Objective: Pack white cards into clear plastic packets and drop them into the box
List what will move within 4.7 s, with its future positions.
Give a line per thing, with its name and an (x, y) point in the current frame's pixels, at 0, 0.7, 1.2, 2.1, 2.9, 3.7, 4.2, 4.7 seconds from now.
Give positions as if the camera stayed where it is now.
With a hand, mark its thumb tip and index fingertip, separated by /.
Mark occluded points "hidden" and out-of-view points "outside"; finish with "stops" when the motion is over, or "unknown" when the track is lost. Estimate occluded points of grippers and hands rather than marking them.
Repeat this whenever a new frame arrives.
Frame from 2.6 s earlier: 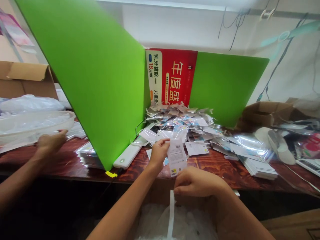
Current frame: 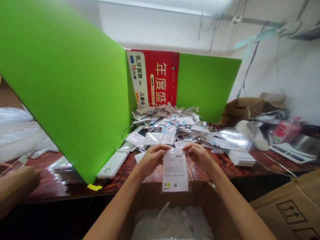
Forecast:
clear packet with white card: (175, 169) (173, 169) (170, 154) (191, 160) hidden hidden hidden hidden
clear packet with white card: (168, 136) (168, 136) (168, 136) (168, 136) (166, 141) (168, 147) (173, 149) (180, 151)
thin white backing strip: hidden hidden hidden hidden hidden hidden (182, 153) (189, 145)
left hand: (168, 152)/(170, 150) (167, 152)/(167, 150) (170, 155)/(170, 145) (179, 161)/(176, 141) (161, 149)/(161, 143) (164, 152)/(168, 142) (163, 153)/(170, 140) (173, 157)/(180, 143)
right hand: (188, 151)/(184, 150) (185, 155)/(182, 150) (189, 147)/(183, 142) (196, 145)/(197, 150) (171, 161)/(167, 154) (177, 156)/(170, 152) (176, 162)/(165, 153) (182, 155)/(175, 149)

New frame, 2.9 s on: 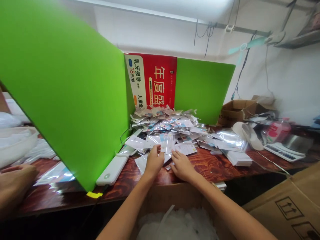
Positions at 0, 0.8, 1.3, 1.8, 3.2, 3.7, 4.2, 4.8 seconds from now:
clear packet with white card: (167, 143) (170, 150) (175, 151) (182, 154) (177, 170) (172, 164) stops
thin white backing strip: hidden hidden (185, 156) (191, 147) hidden (176, 205) (172, 206) (169, 194)
left hand: (163, 152)/(162, 146) (166, 155)/(169, 145) (165, 156)/(172, 143) (176, 159)/(182, 146) (178, 153)/(179, 147) (169, 147)/(168, 144) stops
right hand: (172, 164)/(168, 157) (181, 158)/(174, 155) (179, 165)/(168, 156) (185, 158)/(178, 151) (221, 142)/(219, 144) (177, 196)/(177, 203) (182, 194)/(173, 201) (177, 207)/(168, 218)

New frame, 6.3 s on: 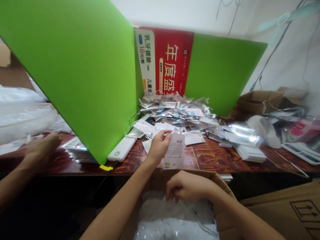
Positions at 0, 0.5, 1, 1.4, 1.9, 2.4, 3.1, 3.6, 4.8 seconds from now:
clear packet with white card: (174, 151) (168, 151) (175, 151) (183, 155) (183, 160) (189, 162) (184, 160) (187, 148) hidden
left hand: (173, 134)/(173, 132) (165, 134)/(165, 132) (174, 134)/(174, 132) (183, 137)/(182, 134) (177, 139)/(178, 136) (181, 140)/(182, 140) (175, 140)/(176, 137) (189, 152)/(180, 128) (167, 146)/(157, 136)
right hand: (177, 194)/(167, 203) (164, 188)/(164, 196) (178, 156)/(182, 161) (196, 137)/(193, 135) (198, 141)/(196, 137) (207, 142)/(200, 142) (201, 142)/(193, 137) (203, 139)/(203, 130) (230, 129)/(222, 124)

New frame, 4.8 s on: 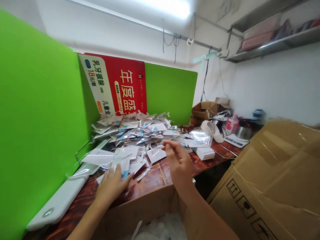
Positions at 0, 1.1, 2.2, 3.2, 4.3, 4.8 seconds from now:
clear packet with white card: (122, 162) (146, 164) (141, 166) (141, 167) (138, 171) (139, 175)
thin white backing strip: hidden (162, 153) (153, 166) (154, 170) hidden hidden
left hand: (131, 173)/(118, 165) (136, 180)/(143, 159) (132, 175)/(141, 158) (129, 176)/(140, 159) (142, 169)/(146, 166) (134, 163)/(148, 165)
right hand: (170, 145)/(165, 142) (156, 167)/(149, 157) (150, 173)/(136, 166) (148, 180)/(134, 174) unknown

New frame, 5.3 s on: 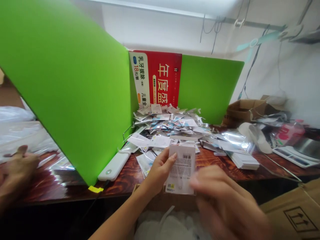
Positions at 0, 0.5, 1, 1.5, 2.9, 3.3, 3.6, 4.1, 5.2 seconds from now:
clear packet with white card: (181, 169) (177, 183) (185, 174) (183, 174) (206, 207) (202, 201) (211, 234) (215, 236) (178, 169)
thin white backing strip: hidden hidden hidden hidden (214, 164) (217, 164) (225, 181) (245, 215) (178, 223)
left hand: (179, 155)/(180, 148) (177, 167)/(182, 154) (180, 171)/(189, 160) (176, 171)/(187, 156) (186, 172)/(187, 164) (200, 187)/(205, 182) (211, 231)/(221, 207) (216, 238)/(219, 229) (179, 156)/(177, 154)
right hand: (202, 186)/(190, 172) (184, 157)/(177, 152) (191, 158)/(186, 157) (186, 159)/(182, 156) (218, 148)/(218, 151) (223, 147)/(223, 151) (230, 150)/(232, 159) (267, 161)/(263, 158) (182, 222)/(181, 232)

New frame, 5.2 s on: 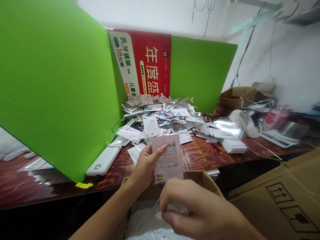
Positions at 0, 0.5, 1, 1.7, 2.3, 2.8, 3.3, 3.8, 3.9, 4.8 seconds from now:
clear packet with white card: (167, 159) (161, 157) (167, 167) (170, 177) (178, 186) (175, 182) (173, 161) (179, 181) (177, 181) hidden
left hand: (168, 146)/(167, 143) (164, 146)/(163, 143) (170, 152)/(171, 149) (161, 152)/(164, 146) (164, 154)/(164, 155) (158, 156)/(161, 158) (165, 156)/(158, 134) (174, 187)/(176, 149) (171, 188)/(176, 152) (168, 161)/(170, 156)
right hand: (169, 210)/(168, 220) (168, 207)/(162, 214) (179, 148)/(178, 148) (183, 152)/(180, 149) (197, 157)/(190, 155) (187, 157)/(183, 152) (199, 149)/(191, 144) (180, 160)/(180, 160) (178, 163)/(179, 170) (181, 147)/(177, 146)

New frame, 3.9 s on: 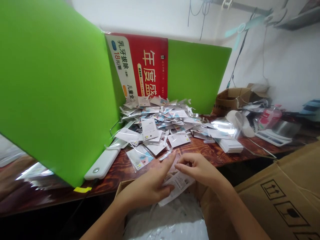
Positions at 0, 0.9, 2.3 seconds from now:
left hand: (170, 188)/(175, 153) (167, 162)/(169, 158) (161, 162)/(160, 154)
right hand: (176, 164)/(177, 171) (179, 148)/(175, 147) (165, 155)/(165, 160)

